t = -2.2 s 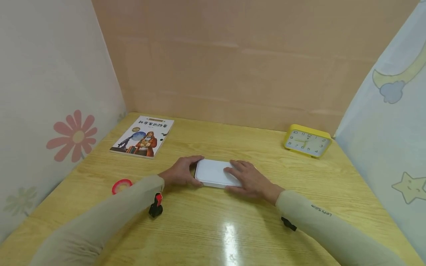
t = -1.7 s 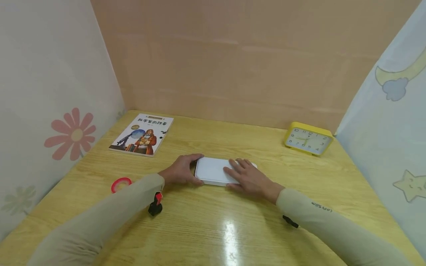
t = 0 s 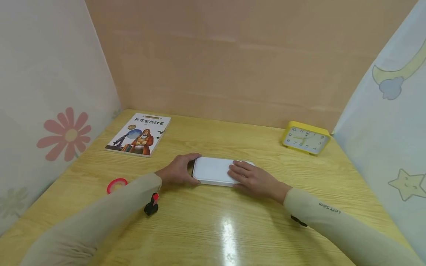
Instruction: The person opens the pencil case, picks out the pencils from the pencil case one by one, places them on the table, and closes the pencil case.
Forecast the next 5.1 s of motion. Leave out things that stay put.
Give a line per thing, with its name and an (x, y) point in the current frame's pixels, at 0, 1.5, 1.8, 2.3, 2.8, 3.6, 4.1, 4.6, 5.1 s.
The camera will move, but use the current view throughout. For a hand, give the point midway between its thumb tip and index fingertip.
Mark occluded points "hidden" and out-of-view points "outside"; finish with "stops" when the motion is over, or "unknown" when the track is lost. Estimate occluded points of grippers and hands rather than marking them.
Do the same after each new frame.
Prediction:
white plastic pencil case: (223, 172) (224, 173) (224, 173) (225, 173) (226, 170) (227, 167) (227, 165) stops
right hand: (233, 181) (252, 185) (256, 181) (258, 167) (262, 156) (264, 151) (262, 150) (259, 159) (258, 160)

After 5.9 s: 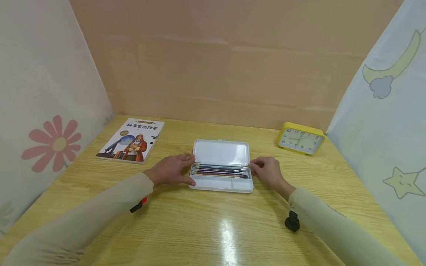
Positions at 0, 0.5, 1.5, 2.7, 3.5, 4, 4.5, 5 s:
right hand: (253, 166) (255, 174) (256, 185) (256, 189) (256, 190) (256, 191) (255, 185) (250, 172)

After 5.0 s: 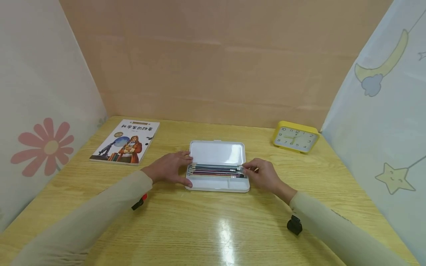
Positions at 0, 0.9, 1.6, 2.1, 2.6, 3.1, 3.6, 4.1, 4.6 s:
dark green pencil: (218, 168) (218, 168) (218, 168) (218, 167) (218, 167) (222, 166) (226, 165) (241, 163) (262, 165)
right hand: (247, 171) (245, 172) (245, 172) (247, 169) (247, 169) (253, 166) (257, 165) (273, 165) (294, 168)

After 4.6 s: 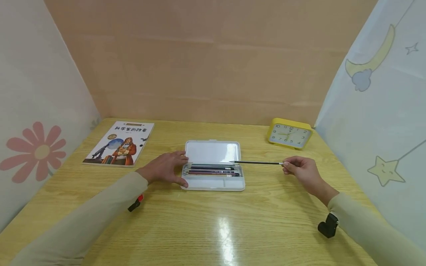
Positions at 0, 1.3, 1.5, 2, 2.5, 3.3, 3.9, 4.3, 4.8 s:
dark green pencil: (256, 163) (269, 164) stops
right hand: (289, 164) (301, 167) (299, 166) (299, 166) (299, 166) (271, 163) (245, 172) (240, 170) (239, 172)

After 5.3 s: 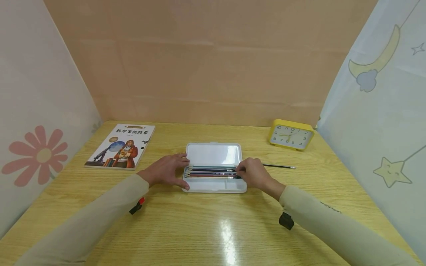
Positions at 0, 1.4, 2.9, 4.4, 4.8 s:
blue patterned pencil: (214, 173) (214, 173) (217, 172) (268, 169) (281, 171)
right hand: (240, 174) (241, 175) (249, 173) (300, 171) (314, 173)

